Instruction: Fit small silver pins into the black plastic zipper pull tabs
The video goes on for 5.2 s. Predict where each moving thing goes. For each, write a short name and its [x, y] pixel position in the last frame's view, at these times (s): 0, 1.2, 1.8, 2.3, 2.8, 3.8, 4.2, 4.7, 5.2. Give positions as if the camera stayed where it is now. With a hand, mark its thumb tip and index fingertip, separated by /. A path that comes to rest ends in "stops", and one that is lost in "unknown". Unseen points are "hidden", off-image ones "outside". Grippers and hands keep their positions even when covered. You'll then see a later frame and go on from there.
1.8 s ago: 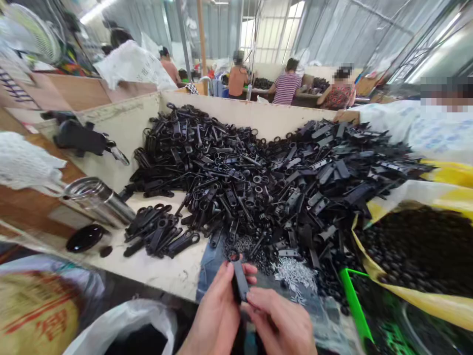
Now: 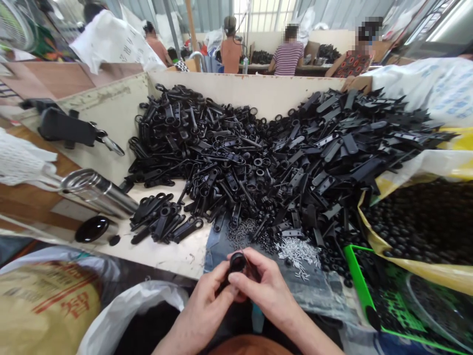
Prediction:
black plastic pull tab with ring end: [232, 270] [245, 275] [251, 289] [253, 275] [188, 227] [190, 233] stops
black plastic pull tab with ring end: hidden hidden hidden hidden [216, 229] [244, 266] [227, 267] [237, 272] [236, 268]
thin silver metal pick tool: hidden hidden hidden hidden hidden [266, 276] [294, 224] [275, 228] [252, 204]
left hand: [240, 281]/[248, 263] [250, 293]/[239, 259] [262, 304]/[259, 268] [255, 300]/[243, 251] [183, 237]/[189, 224] [251, 247]/[245, 242] [236, 244]/[235, 247] [232, 247]/[247, 250] [239, 244]/[246, 246]
right hand: [230, 275]/[232, 275] [241, 284]/[240, 281] [242, 296]/[243, 297] [244, 275]/[244, 273] [218, 235]/[216, 228] [256, 284]/[249, 283] [290, 222]/[286, 224] [271, 234]/[277, 237] [254, 208]/[255, 210]

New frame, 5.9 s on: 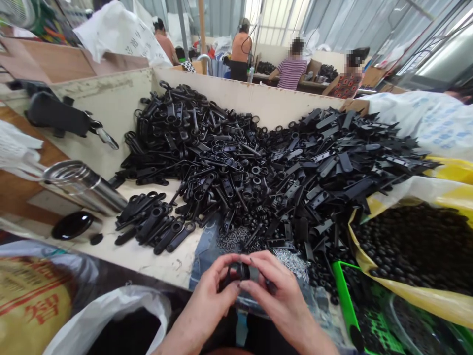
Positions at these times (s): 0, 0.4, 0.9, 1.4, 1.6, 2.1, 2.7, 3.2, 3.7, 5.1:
black plastic pull tab with ring end: [235, 273] [234, 286] [235, 296] [240, 316] [242, 330] [244, 331] [245, 337] [246, 338] [243, 337] [222, 288]
thin silver metal pick tool: hidden hidden [255, 302] [254, 349] outside outside outside outside outside [253, 275]
left hand: [247, 277]/[243, 263] [241, 307]/[243, 271] [244, 300]/[246, 295] [246, 320]/[253, 324] [258, 345]/[259, 335] [259, 339]/[260, 338] [258, 342]/[261, 351] [260, 346]/[266, 354] [256, 337]/outside [228, 292]/[224, 264]
right hand: [244, 279]/[238, 261] [245, 288]/[240, 273] [248, 298]/[239, 289] [256, 327]/[243, 316] [263, 339]/[249, 330] [269, 336]/[252, 327] [267, 350]/[251, 336] outside/[254, 342] [269, 352]/[251, 335] [237, 275]/[229, 265]

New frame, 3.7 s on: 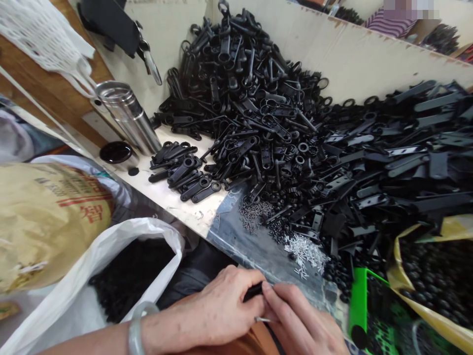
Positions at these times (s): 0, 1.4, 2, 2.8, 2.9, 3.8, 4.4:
black plastic pull tab with ring end: [253, 292] [242, 246] [242, 250] [239, 264] [231, 240] [231, 224] [244, 244]
thin silver metal pick tool: [263, 319] [277, 247] hidden hidden hidden [274, 227] [281, 220]
left hand: [267, 297]/[268, 313] [247, 253]/[246, 228] [254, 257]/[237, 239] [249, 271]/[244, 265] [248, 251]/[241, 251] [244, 225]/[241, 224] [255, 242]/[250, 250]
right hand: [279, 314]/[261, 293] [263, 241]/[251, 230] [253, 245]/[244, 230] [255, 280]/[256, 250] [268, 267]/[263, 251] [282, 234]/[272, 229] [284, 224]/[277, 220]

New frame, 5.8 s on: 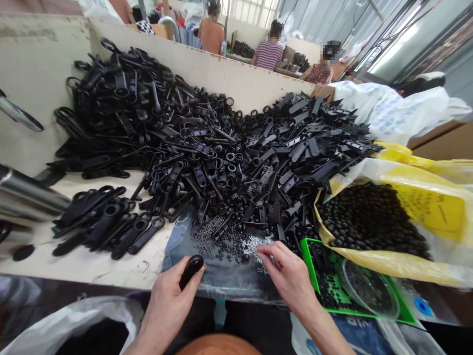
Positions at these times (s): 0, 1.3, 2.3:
thin silver metal pick tool: [259, 253] [266, 248] [242, 261]
right hand: [262, 252]/[258, 254] [267, 247]/[263, 246] [245, 259]/[243, 267]

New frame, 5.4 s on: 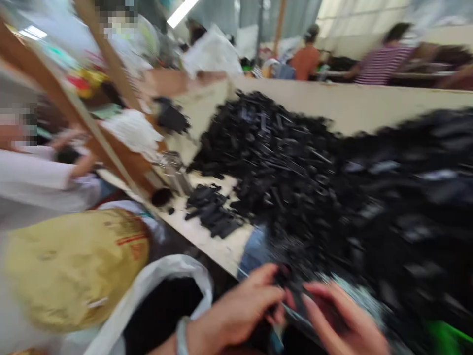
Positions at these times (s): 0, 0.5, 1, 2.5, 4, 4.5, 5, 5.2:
black plastic pull tab with ring end: [281, 281] [288, 284] [291, 281] [281, 277] [288, 283] [287, 284] [285, 285] [282, 282]
left hand: [296, 301]/[296, 288] [300, 301]/[292, 277] [303, 294]/[300, 278] [302, 273]/[289, 278] [294, 305]/[300, 283] unknown
right hand: [300, 288]/[304, 286] [307, 290]/[300, 282] [311, 287]/[307, 282] [316, 298]/[312, 293] [306, 294]/[301, 298] [222, 213]/[220, 208] [310, 319]/[297, 294] [325, 318]/[309, 290]

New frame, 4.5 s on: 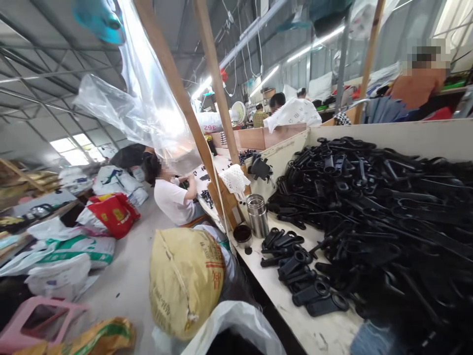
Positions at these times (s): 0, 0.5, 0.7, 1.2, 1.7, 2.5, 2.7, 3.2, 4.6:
right hand: [312, 270]/[308, 262] outside outside outside outside outside outside outside outside

